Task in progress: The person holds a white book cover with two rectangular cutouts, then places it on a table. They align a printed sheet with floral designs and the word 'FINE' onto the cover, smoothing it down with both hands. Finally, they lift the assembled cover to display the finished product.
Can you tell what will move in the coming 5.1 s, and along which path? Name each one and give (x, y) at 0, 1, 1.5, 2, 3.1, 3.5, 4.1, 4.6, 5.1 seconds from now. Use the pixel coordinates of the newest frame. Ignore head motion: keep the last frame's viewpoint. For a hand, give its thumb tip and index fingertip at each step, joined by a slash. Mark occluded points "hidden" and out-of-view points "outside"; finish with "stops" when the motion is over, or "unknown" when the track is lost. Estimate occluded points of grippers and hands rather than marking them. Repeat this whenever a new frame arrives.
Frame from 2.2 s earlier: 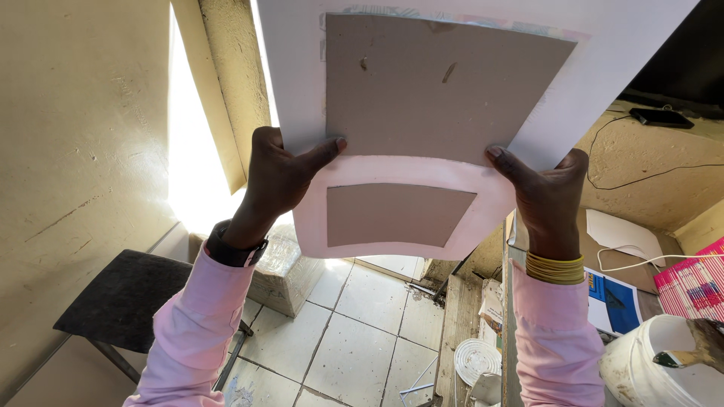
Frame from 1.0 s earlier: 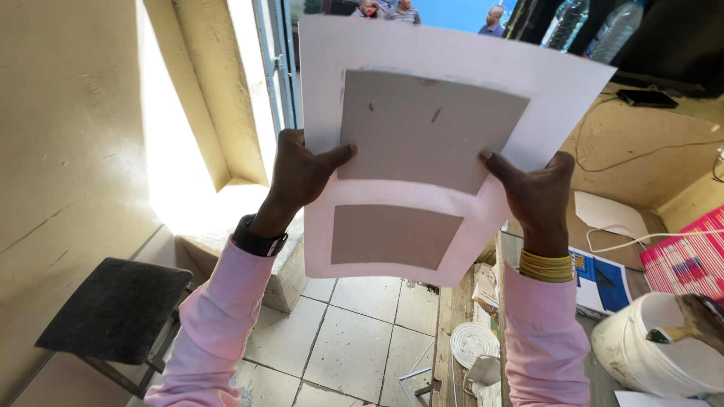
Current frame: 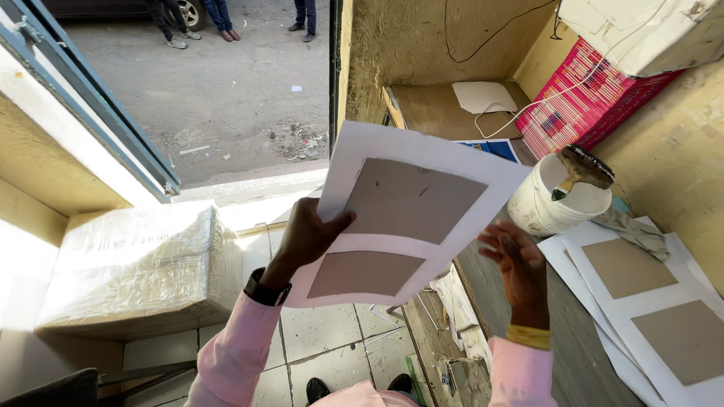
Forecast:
floral 'FINE' book cover sheet: (387, 232) (499, 271) (523, 302) (513, 308) (519, 308) stops
small pale wiping cloth: (633, 230) (633, 230) (633, 230) (633, 230) (633, 230) (633, 230) (633, 230) (633, 230) (669, 247)
left hand: (359, 221)/(336, 236) (501, 272)/(526, 268) (531, 347)/(535, 346) (516, 356)/(519, 354) (487, 252)/(495, 242) (595, 299)/(611, 290) (629, 252)/(615, 239) (632, 259)/(639, 237) (651, 265)/(658, 249)
right hand: (502, 244)/(501, 241) (567, 368)/(563, 366) outside (620, 398)/(613, 393) (569, 401)/(564, 395) outside outside outside outside

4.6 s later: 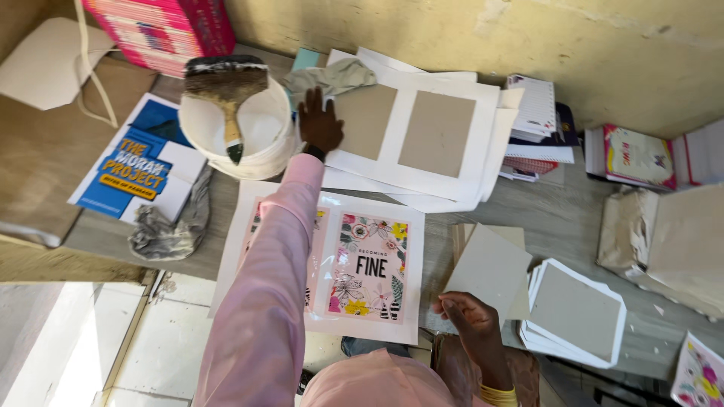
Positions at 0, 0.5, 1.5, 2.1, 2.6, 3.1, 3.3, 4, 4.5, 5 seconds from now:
small pale wiping cloth: (330, 78) (359, 80) (389, 277) (387, 220) (364, 211) (382, 219) (389, 222) (413, 233) (412, 285) (408, 222)
left hand: (349, 121)/(334, 92) (362, 116)/(353, 94) (379, 275)/(369, 249) (386, 277)/(369, 249) (384, 278)/(371, 250) (386, 276)/(372, 250) (386, 281)/(372, 253) (384, 278)/(369, 249) stops
right hand: (448, 308)/(440, 305) (465, 315)/(457, 310) (383, 306)/(379, 298) (388, 230)/(387, 227) (363, 231)/(361, 227) (375, 232)/(382, 225) (345, 229)/(345, 221) (416, 255)/(411, 254) (411, 310)/(408, 308) (413, 234)/(410, 230)

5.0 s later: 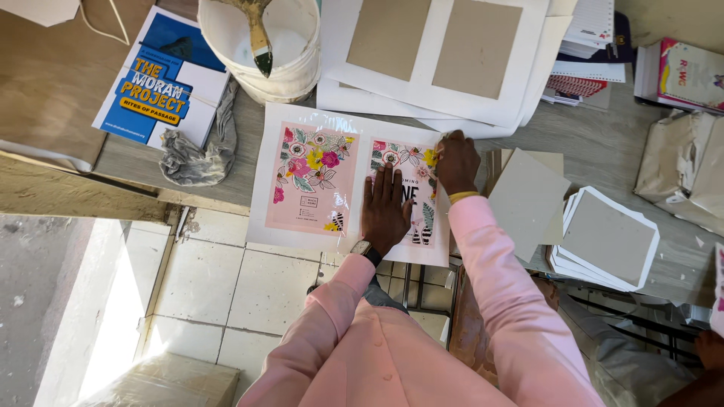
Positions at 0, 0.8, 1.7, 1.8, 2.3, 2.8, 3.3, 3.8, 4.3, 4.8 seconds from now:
small pale wiping cloth: (440, 147) (435, 262) (429, 235) (434, 240) (410, 235) (390, 227) (388, 225) (419, 239) (423, 236) (438, 152)
right hand: (445, 159)/(442, 156) (435, 277)/(431, 276) (421, 259)/(417, 255) (428, 259)/(424, 256) (402, 251)/(399, 249) (387, 245)/(384, 244) (378, 240)/(374, 241) (409, 251)/(407, 249) (424, 240)/(422, 241) (439, 161)/(441, 160)

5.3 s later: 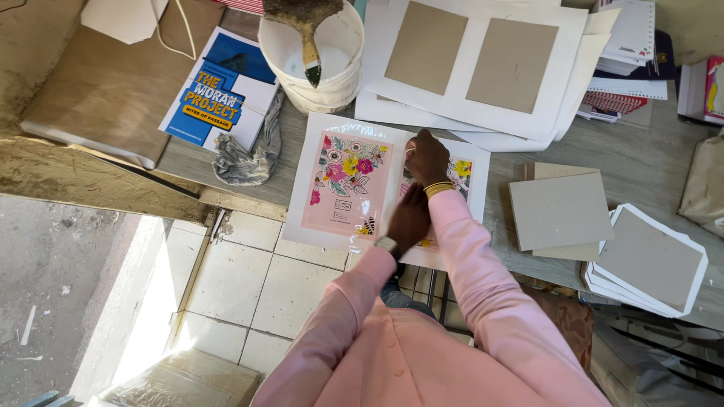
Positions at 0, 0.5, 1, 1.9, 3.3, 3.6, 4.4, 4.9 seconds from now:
small pale wiping cloth: (411, 148) (403, 160) (399, 181) (392, 219) (394, 149) (466, 164) (467, 173) (479, 200)
left hand: (440, 217)/(439, 202) (458, 235)/(447, 208) (460, 226)/(444, 209) (462, 219)/(449, 221) (438, 222)/(433, 200) (444, 215)/(443, 189) (447, 213)/(434, 182) (444, 211)/(434, 183)
right hand: (411, 157)/(411, 159) (402, 170)/(399, 172) (407, 221)/(398, 220) (406, 231)/(399, 232) (396, 157)/(397, 154) (460, 166)/(460, 165) (463, 175)/(462, 174) (467, 219)/(465, 217)

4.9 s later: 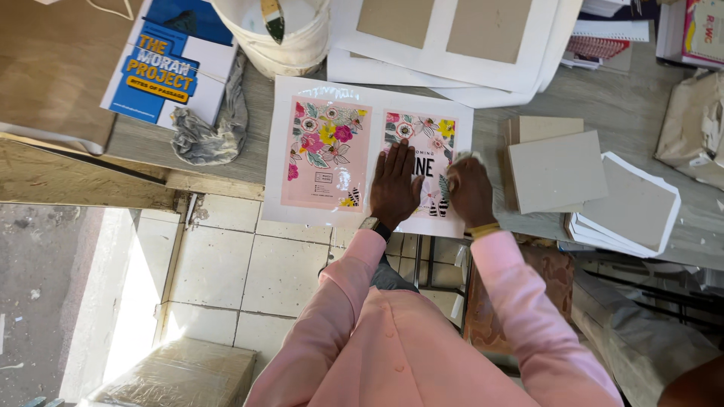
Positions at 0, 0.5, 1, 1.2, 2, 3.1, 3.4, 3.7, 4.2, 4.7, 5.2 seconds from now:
small pale wiping cloth: (464, 162) (460, 157) (455, 146) (459, 185) (444, 207) (426, 212) (426, 205) (372, 217) (392, 277) (408, 269) (411, 261)
left hand: (430, 176)/(418, 146) (429, 177)/(418, 146) (426, 175)/(418, 147) (424, 174)/(419, 148) (416, 182)/(423, 156) (401, 169)/(396, 141) (401, 165)/(391, 138) (402, 164)/(392, 136) (400, 164)/(392, 139) (391, 246)/(380, 268) (387, 225)/(383, 224)
right hand: (453, 182)/(450, 180) (458, 174)/(454, 172) (455, 155)/(452, 156) (454, 203)/(450, 201) (432, 219)/(431, 218) (421, 222)/(417, 222) (417, 220)/(413, 223) (370, 232)/(367, 236) (386, 284)/(389, 285) (420, 245)/(411, 255) (421, 240)/(419, 258)

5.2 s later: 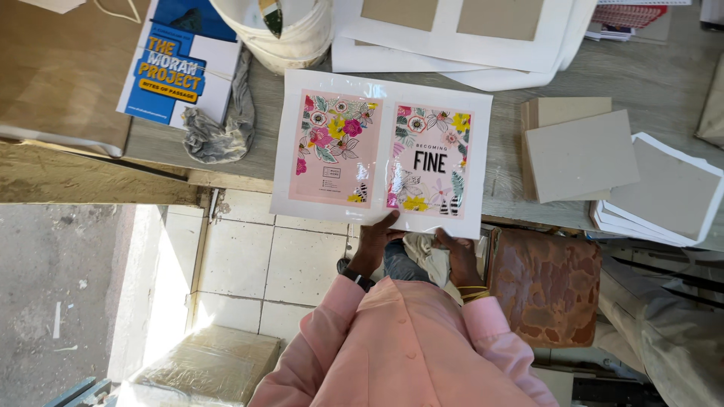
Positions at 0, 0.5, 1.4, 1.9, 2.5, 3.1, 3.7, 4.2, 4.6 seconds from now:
floral 'FINE' book cover sheet: (382, 153) (396, 169) (451, 143) (470, 147) (482, 147) (389, 148) stops
small pale wiping cloth: (428, 253) (428, 268) (446, 272) (472, 277) (497, 277) (433, 258) (461, 182) (456, 157) (418, 104)
left hand: (401, 216)/(398, 216) (409, 231)/(410, 219) (421, 254)/(412, 228) (405, 255)/(399, 215) (409, 259)/(406, 251) (370, 208)/(383, 215) (423, 183)/(431, 171) (442, 160)/(424, 132) (440, 167)/(424, 139)
right hand: (438, 232)/(436, 250) (444, 228)/(447, 223) (483, 267)/(460, 244) (499, 256)/(486, 227) (503, 247)/(505, 211) (438, 222)/(432, 241) (456, 172)/(464, 158) (453, 164)/(449, 166) (422, 98)/(419, 102)

